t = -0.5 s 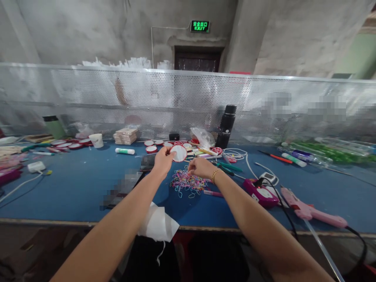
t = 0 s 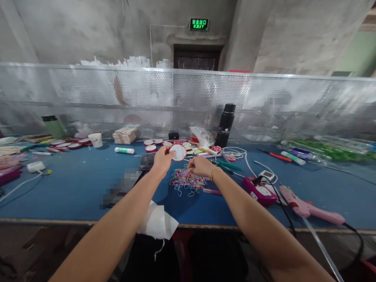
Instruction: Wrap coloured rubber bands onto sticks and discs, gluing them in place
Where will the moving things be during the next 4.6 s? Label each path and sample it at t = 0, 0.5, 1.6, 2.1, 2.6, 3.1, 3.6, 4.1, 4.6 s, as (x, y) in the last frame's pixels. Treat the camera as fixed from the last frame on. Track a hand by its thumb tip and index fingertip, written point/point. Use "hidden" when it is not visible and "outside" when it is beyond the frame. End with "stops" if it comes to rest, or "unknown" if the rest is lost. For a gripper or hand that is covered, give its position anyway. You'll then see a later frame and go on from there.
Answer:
white disc with red rim: (177, 153) (177, 154) (181, 155) (179, 152) (180, 152) (183, 158) (184, 161) (184, 161) (182, 154)
small coloured rubber band: hidden (187, 163) (183, 154) (179, 161) (185, 153) (185, 151) hidden hidden hidden
left hand: (175, 152)/(174, 150) (173, 156)/(172, 152) (181, 157)/(180, 161) (177, 155)/(177, 158) (173, 156)/(175, 152) (179, 156)/(177, 151) (182, 159)/(179, 154) (182, 159)/(179, 154) (180, 153)/(176, 147)
right hand: (190, 170)/(189, 171) (189, 167)/(188, 167) (186, 153)/(188, 156) (184, 164)/(180, 163) (184, 163)/(186, 140) (181, 171)/(183, 148) (180, 173)/(181, 152) (180, 176)/(180, 152) (178, 169)/(181, 149)

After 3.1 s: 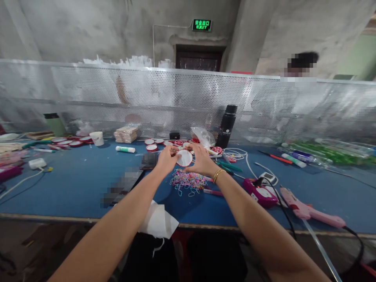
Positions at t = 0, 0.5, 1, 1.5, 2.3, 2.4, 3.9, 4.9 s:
white disc with red rim: (184, 158) (186, 160) (185, 161) (183, 154) (180, 150) (182, 152) (182, 159) (182, 160)
right hand: (182, 171)/(185, 147) (181, 173)/(182, 152) (181, 176)/(182, 152) (179, 169)/(183, 149) (184, 161)/(185, 153) (182, 164)/(182, 153) (187, 156)/(186, 158) (188, 156)/(186, 158)

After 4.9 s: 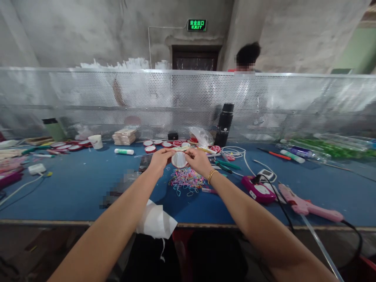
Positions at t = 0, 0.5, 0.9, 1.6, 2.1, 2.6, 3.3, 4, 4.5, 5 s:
left hand: (178, 152)/(175, 151) (178, 151)/(175, 151) (178, 151)/(176, 150) (178, 152)/(176, 152) (179, 151)/(177, 152) (187, 168)/(181, 147) (185, 163)/(178, 144) (184, 163)/(177, 144) (185, 163)/(179, 145) (180, 152)/(179, 156)
right hand: (185, 156)/(184, 158) (185, 156)/(184, 158) (183, 157)/(182, 159) (184, 158)/(182, 159) (184, 158)/(182, 159) (185, 153)/(182, 150) (183, 161)/(180, 147) (183, 162)/(179, 147) (184, 158)/(180, 147) (183, 158)/(184, 160)

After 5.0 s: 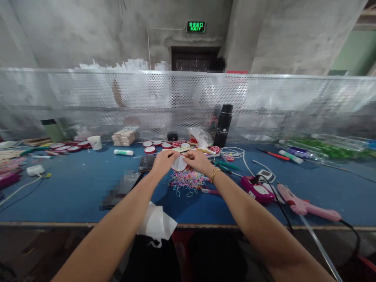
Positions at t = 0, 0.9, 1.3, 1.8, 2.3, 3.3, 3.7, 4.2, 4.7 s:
thin wooden stick: hidden hidden hidden hidden hidden hidden (199, 156) (191, 159) (180, 155)
left hand: (179, 153)/(179, 157) (175, 156)/(177, 159) (167, 146)/(168, 149) (176, 151)/(178, 154) (177, 149)/(181, 149) (190, 154)/(193, 153) (188, 157)/(191, 157) (173, 146)/(177, 145) (166, 144)/(167, 144)

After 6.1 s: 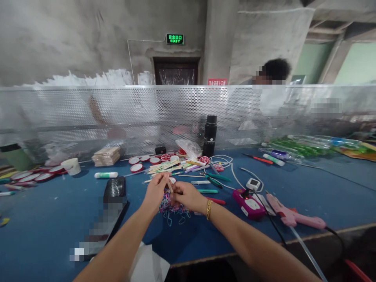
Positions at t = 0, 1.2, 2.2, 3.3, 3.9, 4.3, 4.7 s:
thin wooden stick: (170, 186) (175, 184) (168, 179) (164, 176) (176, 181) (180, 180) (185, 173)
white marker with green end: (201, 183) (200, 182) (182, 183) (181, 180) (189, 173) (194, 171) (200, 165)
left hand: (170, 174)/(172, 177) (177, 177)/(178, 183) (179, 180)/(175, 182) (172, 174)/(168, 175) (181, 181)/(179, 187) (185, 182)/(182, 191) (187, 176)/(188, 183)
right hand: (171, 197)/(172, 196) (205, 178)/(202, 180) (178, 184)/(183, 181) (178, 180)/(179, 181) (188, 168)/(187, 175) (192, 163)/(190, 172) (201, 154)/(199, 164)

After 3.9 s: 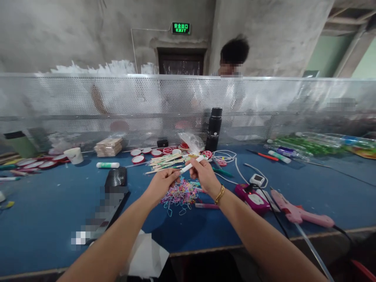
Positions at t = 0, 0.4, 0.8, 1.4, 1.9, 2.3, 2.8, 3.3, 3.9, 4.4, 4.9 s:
thin wooden stick: (177, 172) (182, 171) (187, 163) (181, 168) (164, 165) (165, 166) (150, 165) (148, 164) (168, 166) (176, 169) (185, 171)
white marker with green end: (192, 164) (197, 162) (202, 156) (196, 160) (196, 174) (197, 174) (161, 225) (151, 234) (200, 179) (194, 172) (198, 177)
left hand: (183, 172)/(180, 178) (186, 173)/(183, 182) (189, 166)/(190, 174) (184, 167)/(184, 177) (170, 167)/(173, 166) (169, 164)/(174, 166) (153, 161)/(156, 160) (147, 158)/(151, 156) (169, 160)/(169, 165) (181, 173)/(183, 174) (190, 178)/(191, 180)
right hand: (190, 158)/(189, 166) (194, 154)/(192, 163) (205, 145)/(202, 155) (185, 171)/(187, 159) (194, 179)/(190, 174) (195, 177)/(192, 174) (146, 249)/(155, 225) (138, 259)/(145, 231) (193, 175)/(185, 170) (189, 169)/(187, 166) (192, 171)/(190, 167)

